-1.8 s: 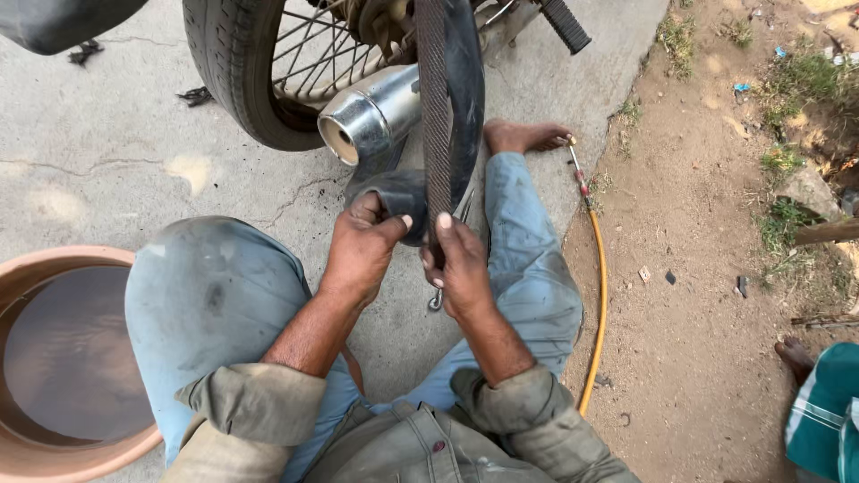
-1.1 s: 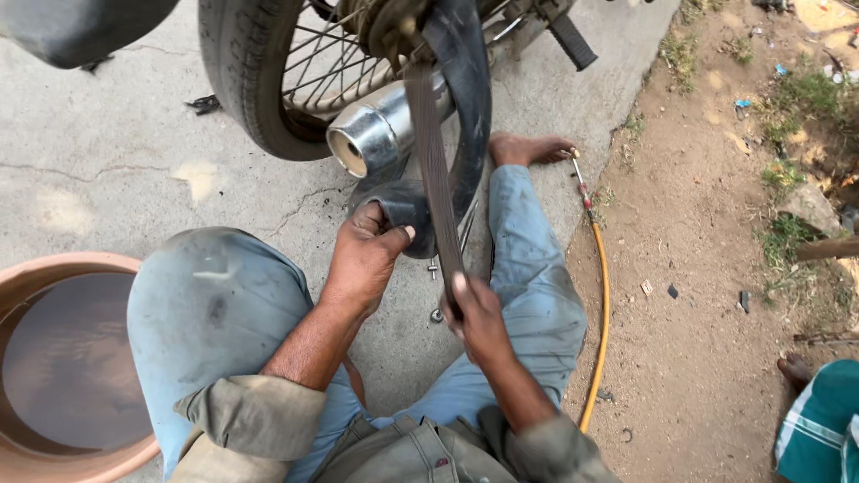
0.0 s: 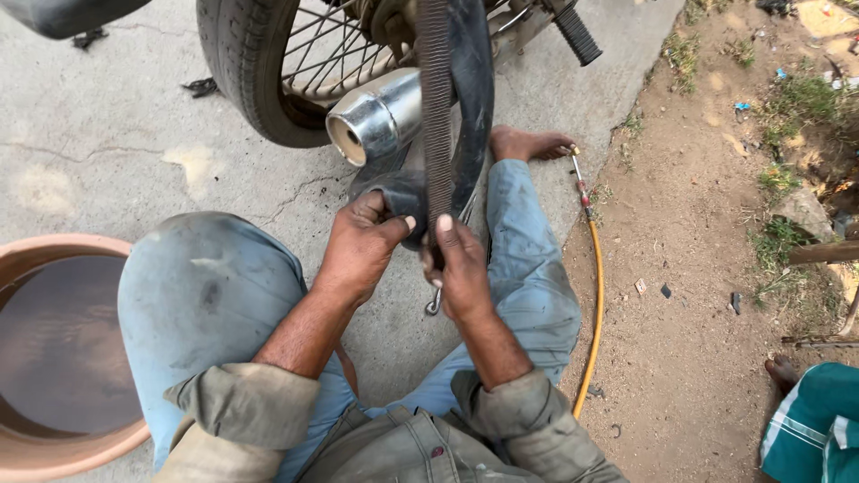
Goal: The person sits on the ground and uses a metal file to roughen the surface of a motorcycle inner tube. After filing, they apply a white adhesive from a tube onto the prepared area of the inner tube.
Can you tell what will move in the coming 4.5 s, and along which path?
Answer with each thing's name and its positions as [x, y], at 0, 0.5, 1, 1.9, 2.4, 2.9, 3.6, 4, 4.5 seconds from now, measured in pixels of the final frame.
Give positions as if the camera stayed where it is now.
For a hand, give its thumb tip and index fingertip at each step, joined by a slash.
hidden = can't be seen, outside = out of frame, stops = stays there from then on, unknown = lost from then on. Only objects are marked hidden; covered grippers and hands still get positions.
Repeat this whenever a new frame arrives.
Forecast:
long metal file: [436, 123] [423, 155] [430, 253] [441, 141] [426, 136] [428, 200] [449, 135] [441, 253] [449, 268]
left hand: [411, 220]/[418, 206] [409, 219]/[419, 204] [405, 227]/[412, 203] [408, 228]/[416, 204] [405, 228]/[412, 201] [406, 234]/[413, 202] stops
right hand: [449, 225]/[431, 246] [439, 256]/[424, 279] [452, 316]/[442, 338] [456, 242]/[441, 265] [442, 242]/[427, 266] [445, 277]/[430, 298] [449, 240]/[428, 259] [449, 324]/[433, 346] [468, 335]/[452, 357]

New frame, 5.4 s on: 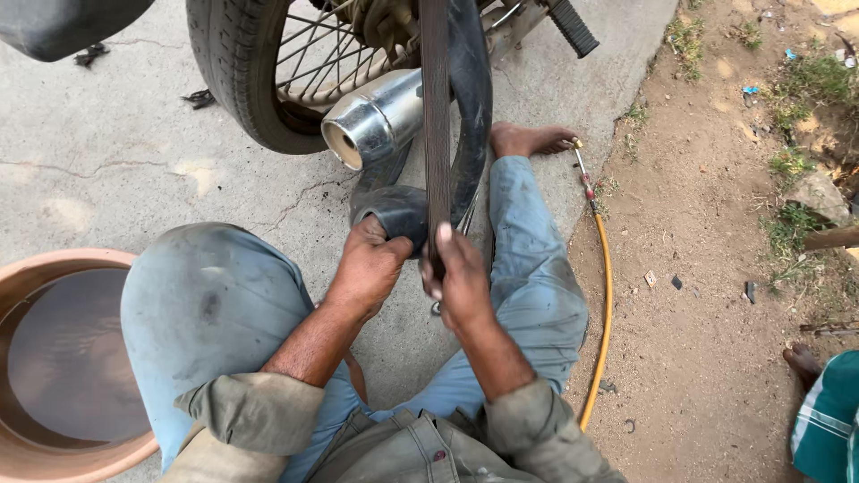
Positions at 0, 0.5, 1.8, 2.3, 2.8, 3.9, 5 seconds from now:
long metal file: [436, 131] [433, 210] [495, 113] [509, 118] [473, 118] [402, 186] [422, 260]
black rubber inner tube: [470, 153] [470, 143] [468, 163] [475, 159] [454, 161] [465, 148] [464, 155]
left hand: [411, 242]/[426, 221] [407, 238]/[413, 223] [415, 261]/[428, 236] [408, 224]/[418, 221] [390, 190]/[408, 195] [391, 239]/[396, 216] [390, 240]/[399, 216]
right hand: [448, 231]/[432, 259] [448, 292]/[433, 314] [467, 224]/[462, 224] [466, 232]/[466, 229] [440, 219]/[449, 228] [426, 269]/[417, 290] [446, 332]/[437, 354]

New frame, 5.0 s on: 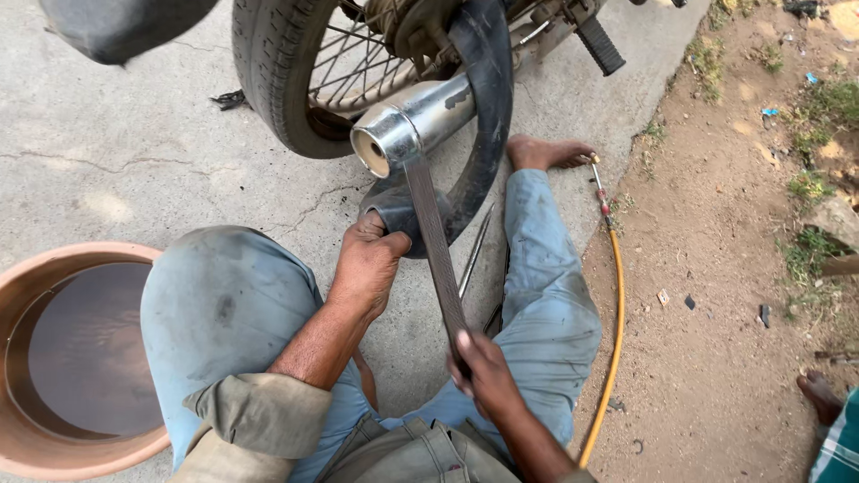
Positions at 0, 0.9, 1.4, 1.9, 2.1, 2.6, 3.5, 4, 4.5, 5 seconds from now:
long metal file: [439, 262] [448, 150] [431, 152] [432, 226] [441, 137] [435, 167] [457, 228] [448, 140] [430, 162] [438, 242]
right hand: [462, 333]/[452, 355] [458, 247]/[444, 267] [446, 253]/[433, 274] [450, 304]/[438, 326] [453, 236]/[436, 255] [448, 264]/[435, 287] [481, 299]/[472, 320] [460, 241]/[448, 260] [451, 260]/[439, 278] [456, 309]/[445, 329]

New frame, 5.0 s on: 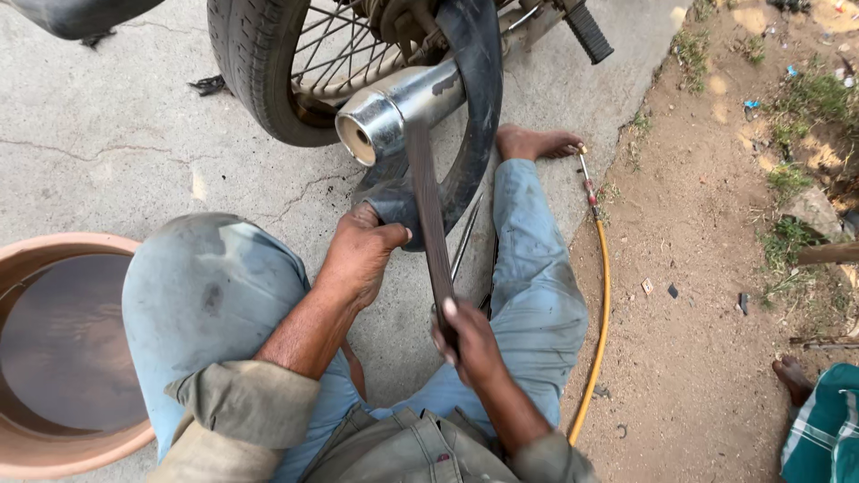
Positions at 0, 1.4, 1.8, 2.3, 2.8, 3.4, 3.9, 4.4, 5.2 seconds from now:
long metal file: [434, 236] [449, 129] [442, 242] [447, 268] [664, 187] [644, 338] [622, 339] [612, 348] [630, 339]
left hand: [409, 236]/[414, 206] [410, 240]/[426, 221] [417, 241]/[430, 225] [414, 240]/[429, 220] [408, 239]/[418, 211] [406, 234]/[410, 208] [408, 236]/[415, 210] [405, 231]/[415, 217] [407, 235]/[416, 210]
right hand: [451, 303]/[439, 324] [455, 230]/[438, 253] [457, 309]/[442, 323] [473, 328]/[464, 346] [524, 253]/[507, 243] [491, 262]/[492, 242] [471, 263]/[472, 245] [469, 269]/[472, 249] [466, 258]/[469, 238]

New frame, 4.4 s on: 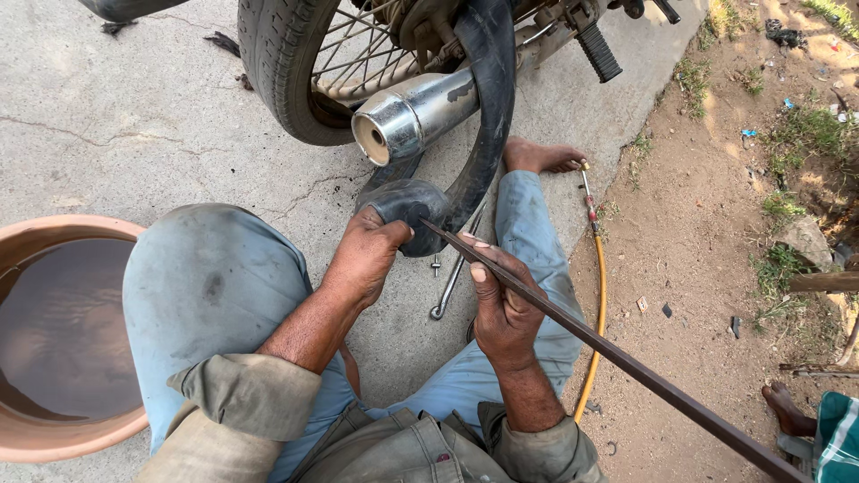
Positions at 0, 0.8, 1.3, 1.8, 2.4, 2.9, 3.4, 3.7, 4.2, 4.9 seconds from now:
long metal file: [615, 354] [627, 346] [635, 211] [520, 192] [423, 176] [425, 240] [450, 282] [465, 141] [437, 180] [458, 118]
left hand: [409, 230]/[419, 216] [411, 234]/[421, 209] [406, 232]/[412, 200] [408, 234]/[410, 206] [411, 229]/[419, 214] [405, 230]/[416, 206] [411, 227]/[417, 205] [412, 229]/[419, 207] [405, 231]/[416, 207] [416, 230]/[425, 209]
right hand: [473, 270]/[477, 250] [472, 258]/[475, 239] [488, 286]/[482, 273] [506, 290]/[485, 273] [437, 259]/[444, 222] [446, 317]/[451, 282] [469, 346]/[471, 311] [449, 235]/[460, 201] [439, 265]/[445, 232] [442, 226]/[456, 188]

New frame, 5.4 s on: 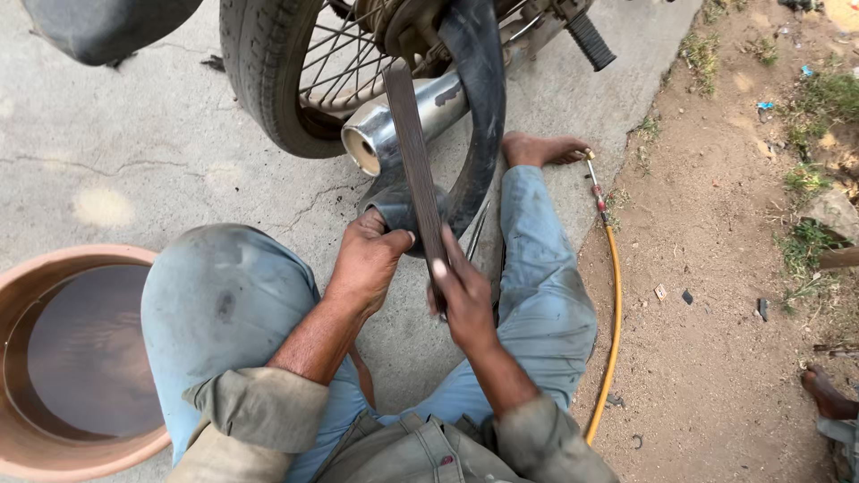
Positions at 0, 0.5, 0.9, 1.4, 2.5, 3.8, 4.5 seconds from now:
long metal file: [419, 181] [428, 250] [510, 155] [461, 243] [443, 286] stops
black rubber inner tube: [482, 156] [476, 152] [476, 166] [460, 164] [475, 181] [492, 183] [504, 176]
plastic repair kit box with hinged lid: hidden hidden hidden [499, 259] [526, 259] [582, 282] [582, 282]
white and red adhesive tube: hidden hidden hidden hidden hidden [533, 261] [466, 265]
left hand: [410, 238]/[421, 215] [407, 236]/[416, 211] [399, 237]/[410, 205] [355, 206]/[378, 199] [377, 184]/[396, 194] [389, 186]/[413, 202] [391, 203]/[424, 217]
right hand: [438, 268]/[444, 231] [450, 319]/[453, 283] [483, 215]/[482, 227] [443, 268]/[454, 277] [500, 293]/[548, 276] [526, 271]/[532, 273] [522, 265]/[511, 259]

